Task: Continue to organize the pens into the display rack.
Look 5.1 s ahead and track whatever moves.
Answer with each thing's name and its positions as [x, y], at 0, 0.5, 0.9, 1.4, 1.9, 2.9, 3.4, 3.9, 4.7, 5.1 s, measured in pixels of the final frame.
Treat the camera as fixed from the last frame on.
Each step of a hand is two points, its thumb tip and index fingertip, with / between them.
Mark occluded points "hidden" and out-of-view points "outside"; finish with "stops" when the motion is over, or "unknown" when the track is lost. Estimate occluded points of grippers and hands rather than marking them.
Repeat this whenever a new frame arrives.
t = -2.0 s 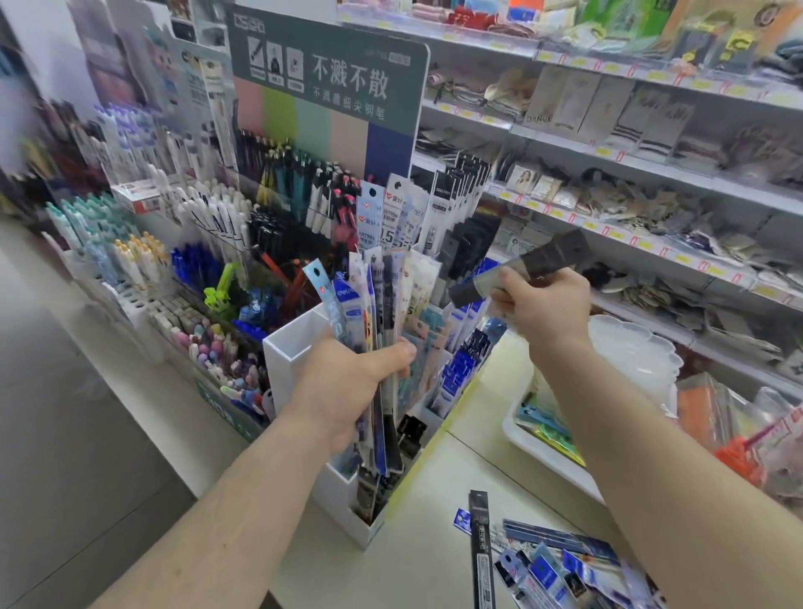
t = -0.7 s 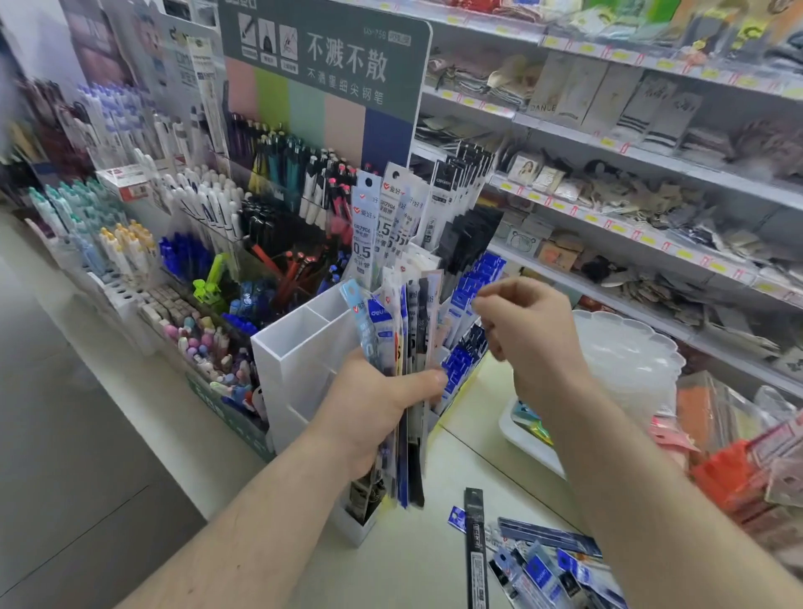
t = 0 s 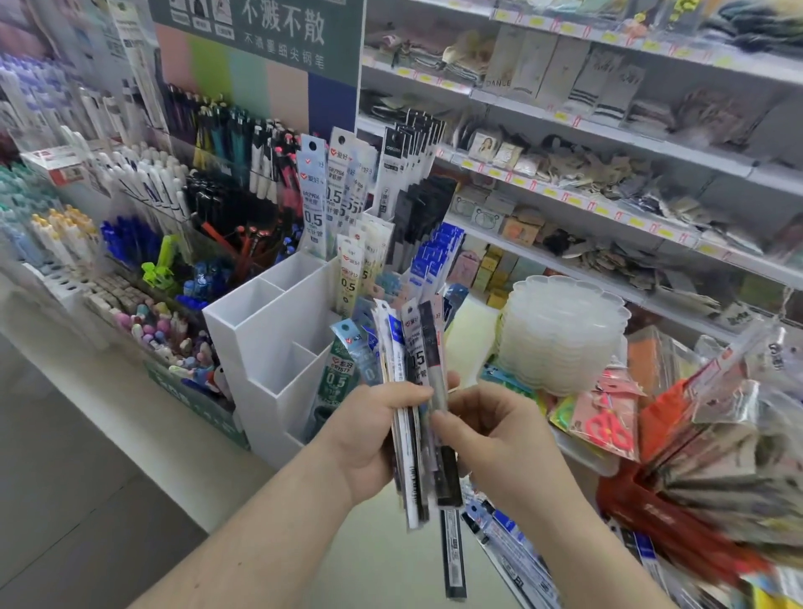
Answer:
bundle of assorted pen refill packs: [404, 408] [404, 409] [408, 405] [351, 355] [317, 353] [372, 380] [387, 403] [385, 412] [376, 413] [313, 373]
black and grey refill pack: [438, 402] [442, 403] [476, 393] [485, 253] [404, 238] hidden hidden hidden hidden hidden
pale blue 0.5 refill pack: hidden hidden [436, 385] [374, 328] [341, 324] [395, 359] [408, 396] [439, 400] [436, 392] [435, 369]
pink refill pack: hidden hidden hidden hidden hidden hidden hidden [403, 386] [401, 385] [336, 348]
sky blue 0.5 refill pack: [366, 370] [365, 372] [365, 368] [313, 324] [271, 321] [325, 342] [341, 363] [343, 371] [335, 365] [260, 340]
left hand: [431, 396]/[461, 385] [425, 402]/[439, 390] [426, 396]/[439, 389] [382, 329]/[386, 327] [345, 324]/[347, 323] [396, 362]/[411, 353] [414, 382]/[432, 376] [413, 397]/[426, 392] [408, 404]/[420, 383] [347, 358]/[352, 361]
right hand: [429, 413]/[437, 422] [433, 422]/[439, 407] [463, 403]/[454, 400] [463, 264]/[459, 276] [404, 229]/[409, 253] [396, 381]/[400, 376] [406, 399]/[410, 382] [425, 404]/[420, 394] [429, 394]/[427, 387] [424, 376]/[445, 377]

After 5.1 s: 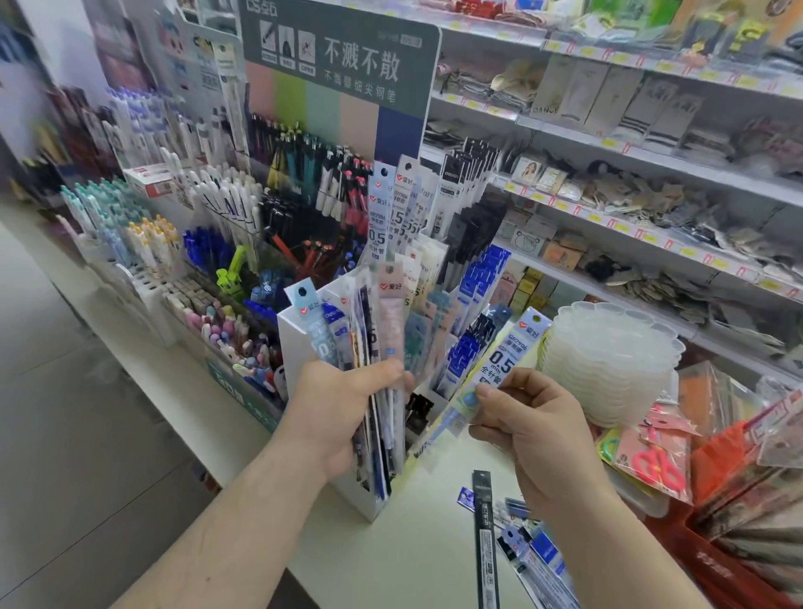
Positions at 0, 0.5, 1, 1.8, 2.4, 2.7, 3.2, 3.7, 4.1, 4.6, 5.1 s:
bundle of assorted pen refill packs: [369, 379] [312, 334] [316, 334] [374, 362] [383, 397] [361, 382] [375, 405] [346, 392] [338, 392] [333, 396] [343, 398]
pale blue 0.5 refill pack: [484, 384] [477, 232] [388, 214] hidden hidden hidden hidden hidden hidden hidden hidden
periwinkle blue refill pack: hidden [348, 315] [349, 320] [411, 349] [435, 372] [470, 361] [427, 377] [514, 357] [464, 354] [415, 362] hidden
pink refill pack: [391, 358] [331, 309] [330, 308] [388, 337] [413, 368] [388, 356] [414, 375] [507, 351] [457, 344] [426, 351] hidden
sky blue 0.5 refill pack: [324, 345] [251, 306] [253, 306] [316, 329] [340, 356] [319, 342] [350, 360] [326, 350] [314, 349] [308, 353] [316, 357]
left hand: [400, 368]/[407, 371] [339, 322]/[334, 313] [342, 322]/[338, 311] [398, 358]/[404, 337] [427, 385]/[419, 370] [391, 379]/[384, 353] [424, 394]/[411, 366] [387, 382]/[383, 366] [376, 379]/[373, 361] [372, 382]/[373, 367] [381, 382]/[379, 369]
right hand: [472, 391]/[495, 393] [455, 248]/[472, 256] [386, 230]/[390, 240] [403, 367]/[409, 358] [429, 382]/[432, 380] [464, 372]/[469, 372] [424, 385]/[428, 382] [493, 365]/[495, 360] [451, 361]/[449, 354] [394, 380]/[402, 387] [396, 379]/[392, 385]

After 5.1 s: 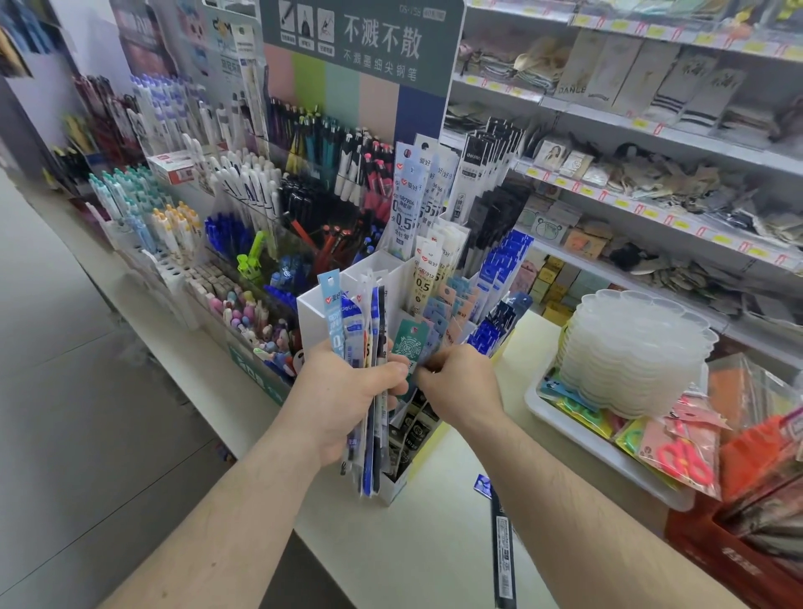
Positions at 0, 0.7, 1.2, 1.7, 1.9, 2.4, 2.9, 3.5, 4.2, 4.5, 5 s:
bundle of assorted pen refill packs: [364, 383] [442, 377] [461, 379] [437, 375] [403, 354] [395, 365] [406, 369] [472, 402] [466, 400] [465, 401] [460, 394]
short clear refill pack with blue top: hidden [441, 371] [466, 361] [527, 355] [564, 348] [478, 354] hidden hidden hidden hidden hidden
cream 0.5 refill pack: hidden hidden hidden hidden hidden hidden hidden hidden [486, 405] [510, 413] [549, 393]
cream 0.5 refill pack with white back: hidden hidden hidden [439, 369] [401, 351] [394, 361] [406, 367] [492, 403] [547, 412] [542, 415] [565, 394]
sky blue 0.5 refill pack: [338, 342] [421, 345] [439, 341] [417, 334] [378, 320] [372, 327] [385, 332] [448, 358] [451, 359] [447, 363] [440, 362]
left hand: [401, 368]/[400, 355] [483, 370]/[480, 368] [491, 396]/[486, 372] [472, 387]/[461, 358] [435, 363]/[420, 339] [425, 371]/[413, 353] [438, 378]/[422, 352] [488, 424]/[502, 403] [501, 432]/[495, 400] [497, 424]/[496, 401] [492, 417]/[482, 390]
right hand: [416, 366]/[411, 372] [442, 436]/[449, 447] [492, 369]/[511, 385] [519, 351]/[518, 358] [562, 346]/[551, 353] [477, 354]/[472, 371] [466, 379]/[470, 388] [477, 378]/[486, 387] [493, 374]/[504, 380] [502, 385]/[497, 383] [503, 369]/[511, 378]

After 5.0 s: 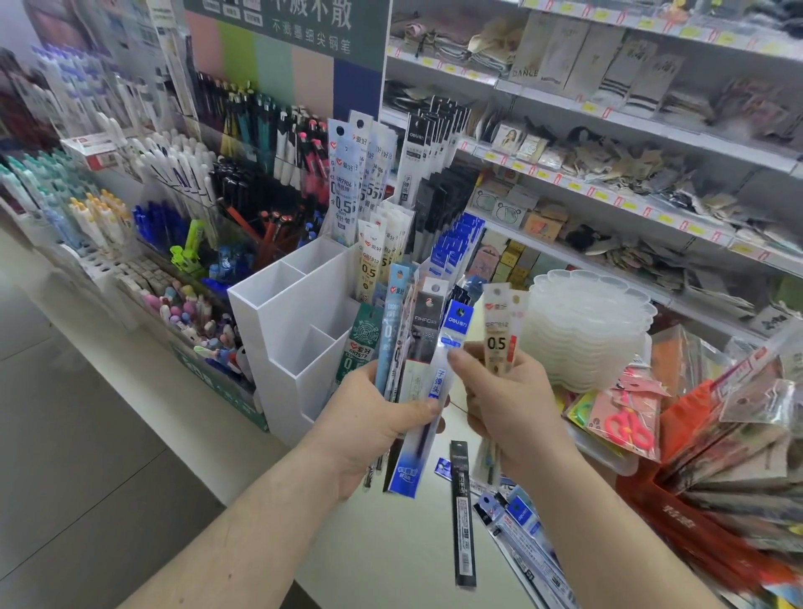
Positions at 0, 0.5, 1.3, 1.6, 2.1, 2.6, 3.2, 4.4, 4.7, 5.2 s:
bundle of assorted pen refill packs: [408, 380] [356, 332] [366, 337] [381, 351] [358, 348] [285, 320] [301, 329] [372, 341] stops
long blue and white refill pack: [432, 397] [498, 268] [444, 270] hidden hidden hidden hidden hidden hidden hidden
cream 0.5 refill pack: [494, 374] [547, 278] [459, 284] [471, 336] [474, 363] [411, 254] [373, 266] hidden hidden hidden
cream 0.5 refill pack with white back: [509, 374] [559, 280] [464, 286] [476, 339] [495, 366] [477, 247] hidden [465, 355] [447, 346] [432, 344]
white 0.5 refill pack: hidden hidden [389, 313] [406, 329] [381, 325] [307, 303] [333, 312] [410, 333] [418, 321] [418, 327]
black and grey refill pack: [418, 370] [367, 340] [371, 348] [388, 359] [367, 353] [295, 331] [313, 341] [377, 360] stops
sky blue 0.5 refill pack: [386, 349] [331, 302] [340, 308] [357, 324] [332, 319] [254, 295] [266, 306] [349, 313] stops
left hand: [440, 402]/[431, 375] [387, 340]/[377, 319] [392, 344]/[386, 326] [406, 356]/[404, 342] [378, 343]/[382, 338] [309, 317]/[313, 318] [328, 335]/[322, 327] [399, 359]/[391, 346] [397, 356]/[400, 346] [403, 358]/[405, 338]
right hand: [450, 353]/[457, 362] [517, 259]/[513, 265] [434, 286]/[440, 292] [458, 300]/[449, 318] [458, 321]/[446, 345] [436, 228]/[429, 256] [371, 274]/[382, 289] [473, 295]/[422, 315] [436, 318]/[421, 310] [437, 328]/[439, 312]

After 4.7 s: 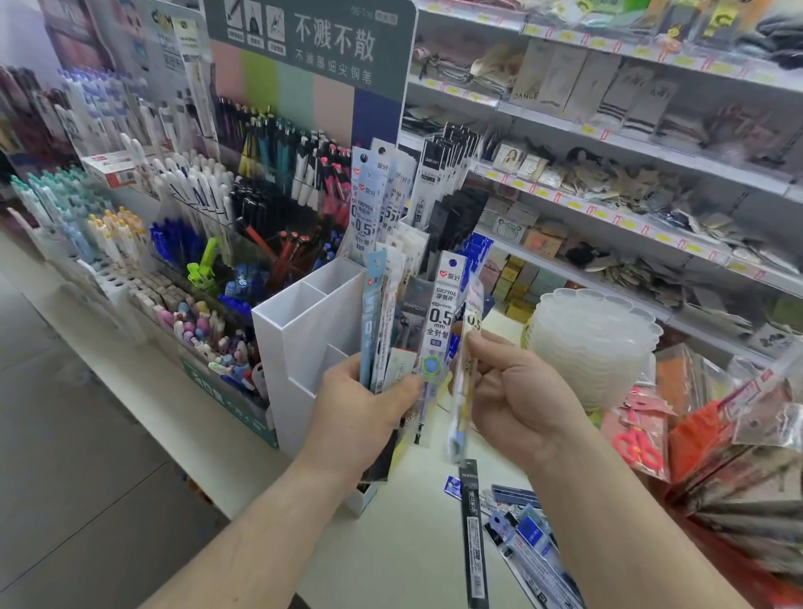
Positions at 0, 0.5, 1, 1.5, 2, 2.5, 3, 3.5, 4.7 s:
bundle of assorted pen refill packs: [394, 362] [393, 362] [397, 364] [300, 335] [301, 341] [313, 344] [323, 345] [294, 343] [306, 332]
cream 0.5 refill pack with white back: [465, 367] [451, 364] [448, 366] [496, 305] [449, 251] [388, 283] hidden hidden hidden
white 0.5 refill pack: [437, 342] [439, 348] [432, 344] [330, 313] [329, 318] [340, 320] [365, 325] [502, 269] [378, 223]
black and grey refill pack: [400, 377] [403, 377] [402, 380] [307, 348] [307, 354] [315, 357] [335, 357] [310, 355] [323, 343]
sky blue 0.5 refill pack: [369, 337] [373, 339] [373, 337] [261, 311] [262, 319] [276, 321] [297, 321] [270, 322] [282, 309]
left hand: [416, 376]/[420, 366] [426, 379]/[426, 359] [434, 398]/[427, 363] [333, 341]/[328, 327] [331, 348]/[326, 333] [341, 350]/[340, 336] [362, 349]/[361, 335] [334, 346]/[333, 334] [349, 331]/[349, 320]
right hand: [455, 339]/[439, 330] [457, 350]/[458, 333] [436, 359]/[437, 349] [500, 298]/[494, 318] [446, 249]/[444, 256] [393, 293]/[391, 297] [364, 306]/[367, 314] [499, 271]/[504, 282] [373, 227]/[373, 241]

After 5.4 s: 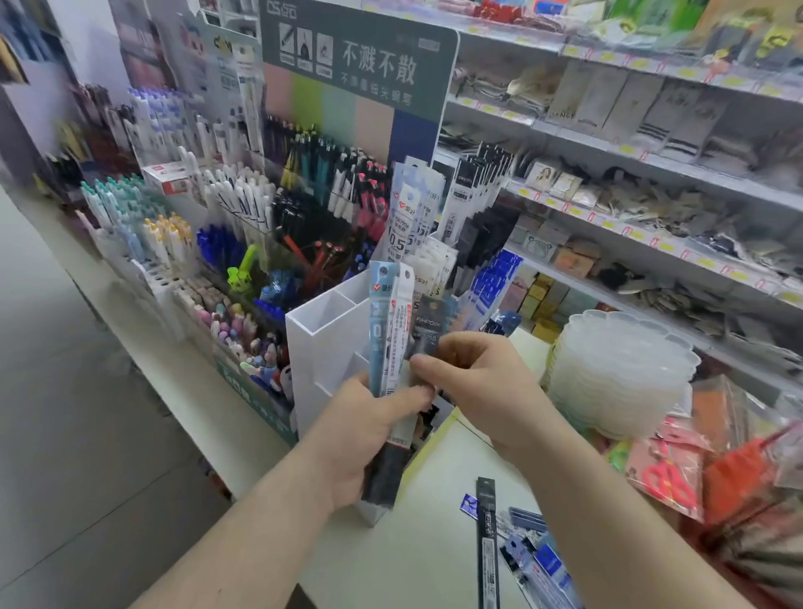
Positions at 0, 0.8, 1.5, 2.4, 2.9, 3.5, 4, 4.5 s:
bundle of assorted pen refill packs: [389, 370] [377, 343] [389, 344] [394, 371] [375, 361] hidden hidden hidden
black and grey refill pack: [406, 402] [548, 299] [470, 268] hidden hidden hidden hidden hidden
pair of white 0.5 refill packs: hidden [386, 346] [397, 346] [452, 372] [420, 393] [464, 259] [392, 237] [387, 237]
sky blue 0.5 refill pack: [378, 347] [360, 316] [374, 316] [376, 346] [377, 344] [307, 307] [331, 315] [390, 350]
left hand: [435, 386]/[433, 380] [396, 341]/[404, 328] [403, 344]/[431, 327] [428, 379]/[423, 363] [420, 364]/[437, 374] [346, 332]/[364, 331] [369, 343]/[386, 341] [425, 407]/[425, 401]
right hand: [409, 356]/[425, 376] [566, 285]/[559, 288] [453, 281]/[455, 287] [488, 339]/[476, 346] [415, 373]/[415, 378] [465, 244]/[468, 253] [377, 248]/[400, 268] [383, 344]/[383, 358]

